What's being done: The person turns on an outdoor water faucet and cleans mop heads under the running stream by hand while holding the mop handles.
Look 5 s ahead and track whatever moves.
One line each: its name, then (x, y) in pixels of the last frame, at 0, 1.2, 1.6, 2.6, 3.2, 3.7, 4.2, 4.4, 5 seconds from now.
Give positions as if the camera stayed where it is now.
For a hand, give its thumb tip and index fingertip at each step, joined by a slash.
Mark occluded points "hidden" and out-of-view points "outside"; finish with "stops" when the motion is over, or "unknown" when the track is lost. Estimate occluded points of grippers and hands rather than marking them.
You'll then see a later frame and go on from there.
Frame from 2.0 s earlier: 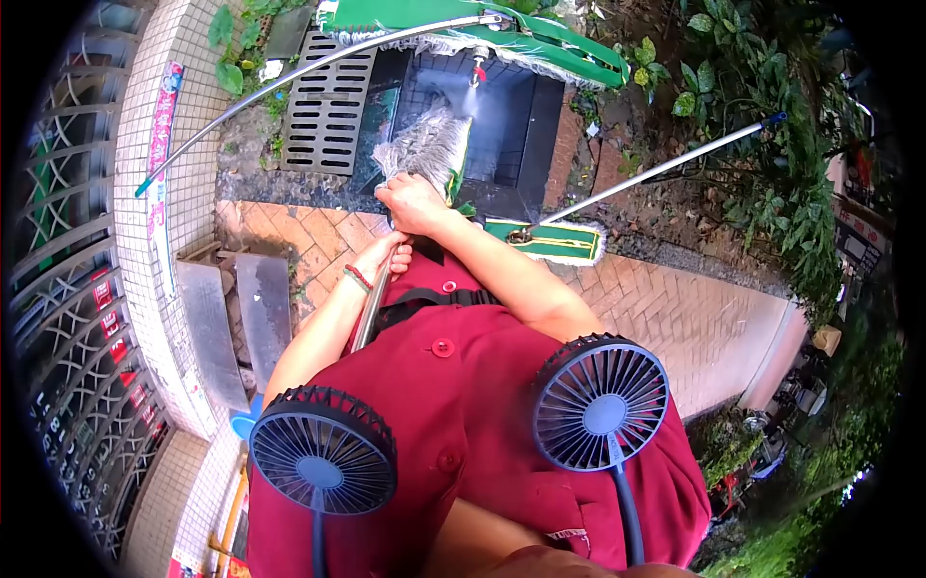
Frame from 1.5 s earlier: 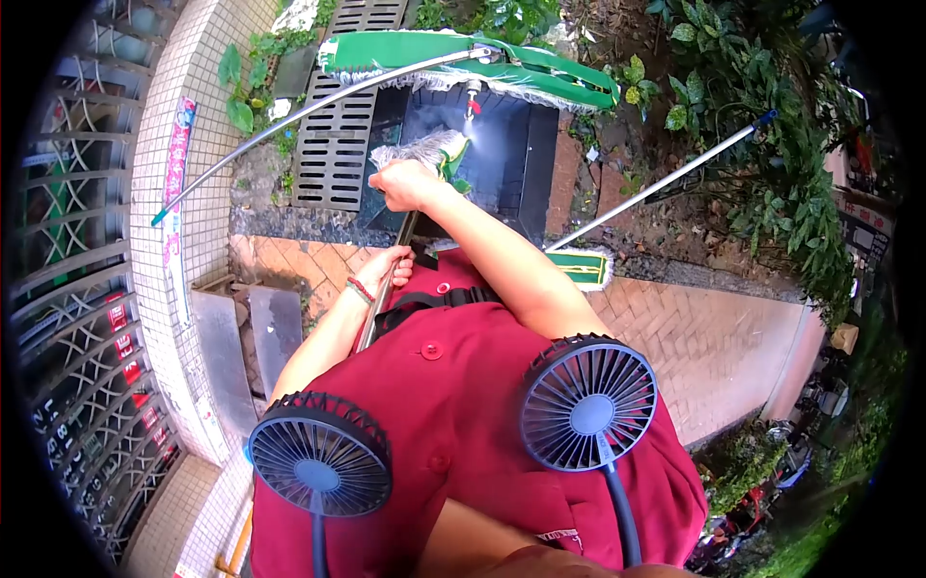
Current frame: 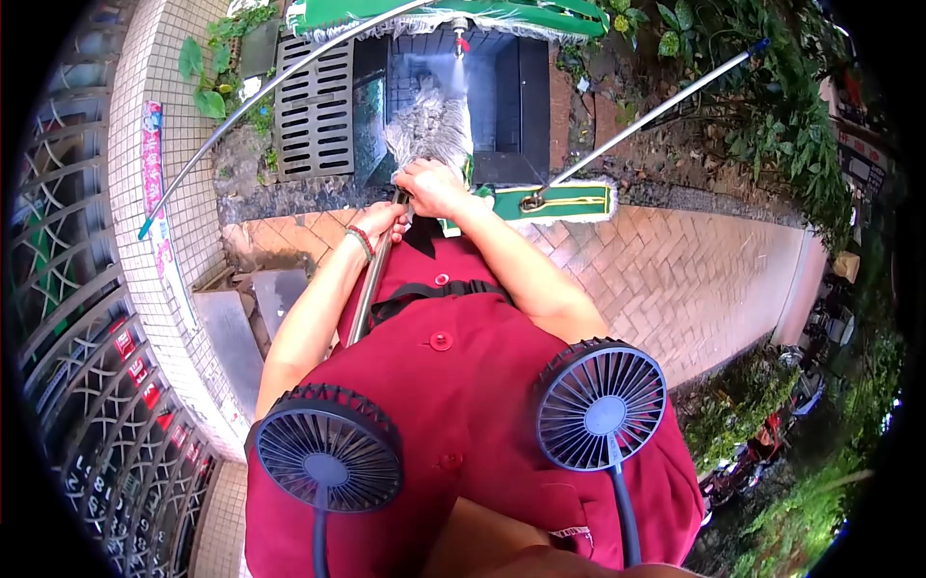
green flat mop with grey fringe and metal handle: (431, 136) (388, 142) (382, 129) (367, 149) (402, 123) (385, 137) (408, 109) (420, 118) (441, 69)
left hand: (406, 208)/(404, 211) (395, 259)/(404, 261) (397, 248)/(403, 251) (411, 258)/(418, 262) (403, 243)/(410, 247) (390, 264)/(395, 268) (403, 228)/(404, 234) (405, 211)/(406, 216) (414, 183)/(413, 190)
right hand: (410, 197)/(404, 184) (323, 221)/(322, 218) (329, 202)/(326, 198) (286, 237)/(274, 235) (347, 191)/(351, 190) (328, 210)/(331, 208) (356, 176)/(358, 174) (369, 177)/(367, 172) (412, 103)/(398, 96)

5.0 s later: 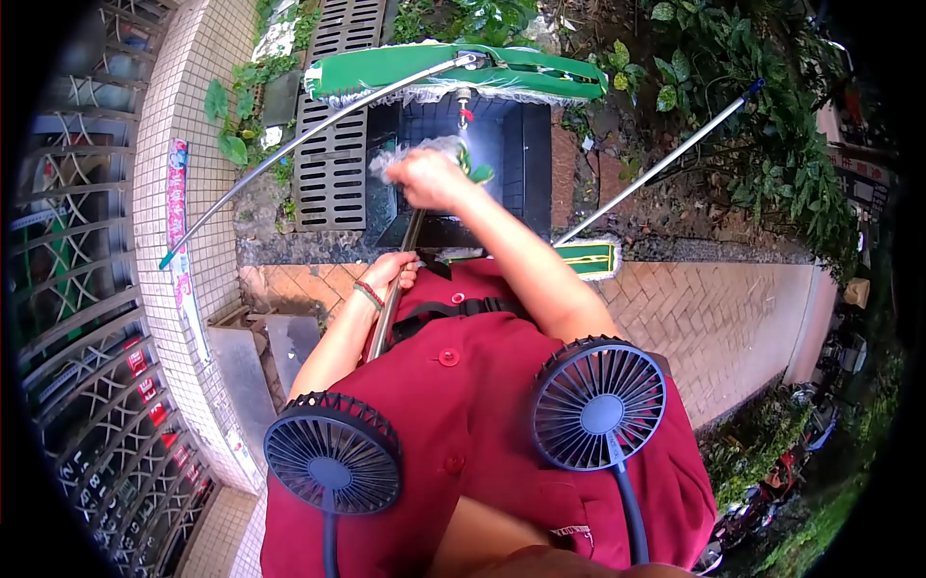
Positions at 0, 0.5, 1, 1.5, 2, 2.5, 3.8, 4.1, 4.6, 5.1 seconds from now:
green flat mop with grey fringe and metal handle: (438, 150) (426, 137) (449, 185) (447, 212) (465, 244) (497, 208) (560, 196) (564, 200) (569, 202) (563, 212)
left hand: (415, 254)/(414, 261) (425, 246)/(426, 252) (414, 265)/(415, 271) (408, 277)/(409, 285) (417, 325)/(413, 331) (439, 311)/(442, 316) (491, 280)/(492, 286) (493, 282)/(489, 287) (493, 278)/(486, 286) (504, 264)/(494, 266)
right hand: (411, 186)/(399, 178) (450, 148)/(447, 139) (439, 234)/(434, 226) (443, 268)/(432, 252) (443, 305)/(434, 295) (495, 247)/(489, 239) (616, 194)/(618, 191) (614, 198)/(618, 191) (644, 206)/(650, 203) (627, 246)/(634, 243)

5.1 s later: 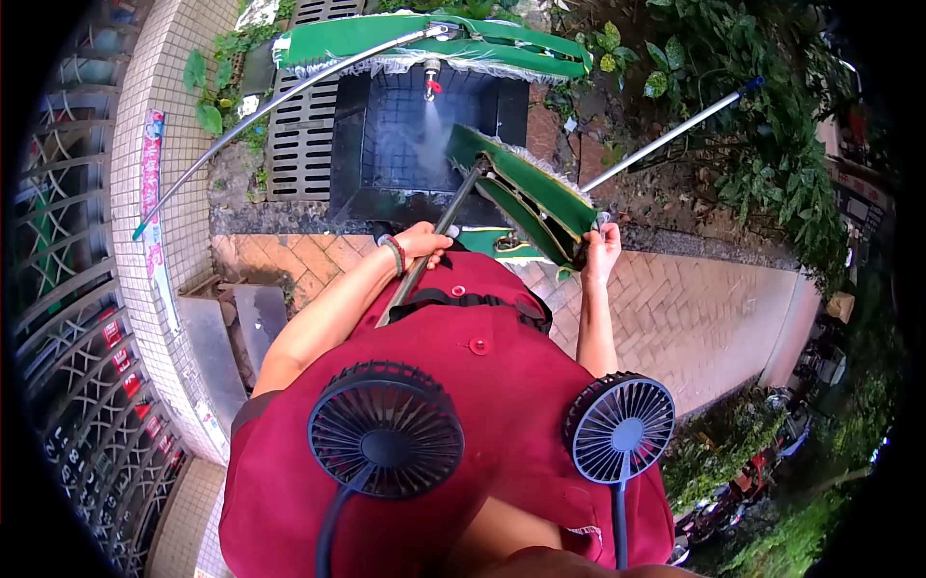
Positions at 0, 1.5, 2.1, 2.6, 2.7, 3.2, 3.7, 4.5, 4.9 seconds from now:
green flat mop with grey fringe and metal handle: (521, 191) (383, 159) (371, 176) (396, 150) (406, 156) (433, 112) (437, 109) (374, 198) (380, 213)
left hand: (453, 243)/(442, 244) (355, 288)/(355, 292) (363, 284)/(364, 289) (386, 238)/(378, 245) (391, 234)/(382, 241) (408, 222)/(399, 230) (399, 219)/(393, 226) (358, 259)/(354, 266) (356, 267)/(350, 274)
right hand: (591, 233)/(598, 229) (318, 205)/(321, 202) (308, 244)/(308, 240) (347, 214)/(346, 210) (360, 217)/(356, 211) (383, 150)/(371, 146) (390, 143)/(380, 143) (355, 256)/(356, 250) (368, 271)/(364, 268)

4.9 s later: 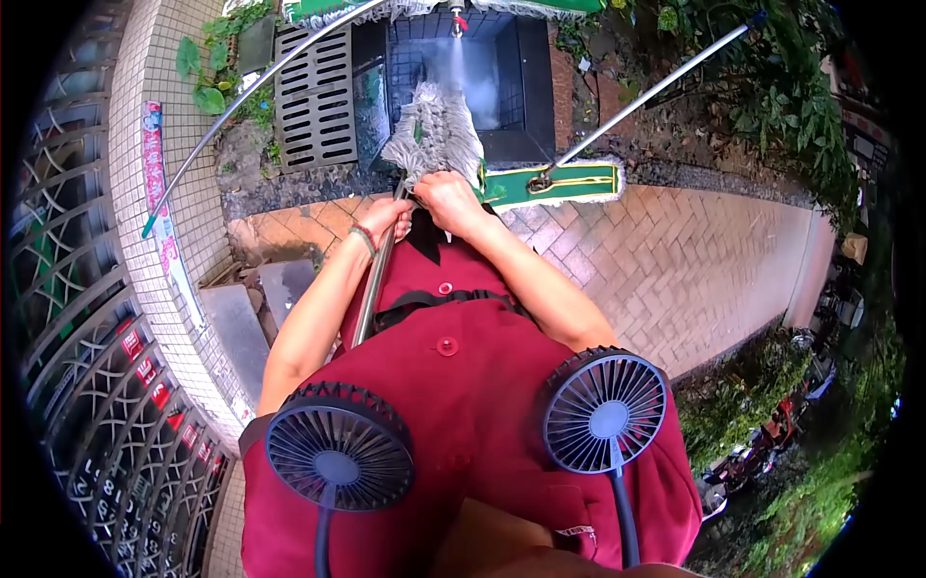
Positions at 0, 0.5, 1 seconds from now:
green flat mop with grey fringe and metal handle: (435, 137) (474, 100) (410, 98)
left hand: (411, 202)/(406, 210) (429, 216)/(424, 224) (433, 204)/(437, 215)
right hand: (430, 200)/(426, 196) (434, 140)/(426, 140) (337, 183)/(322, 178)

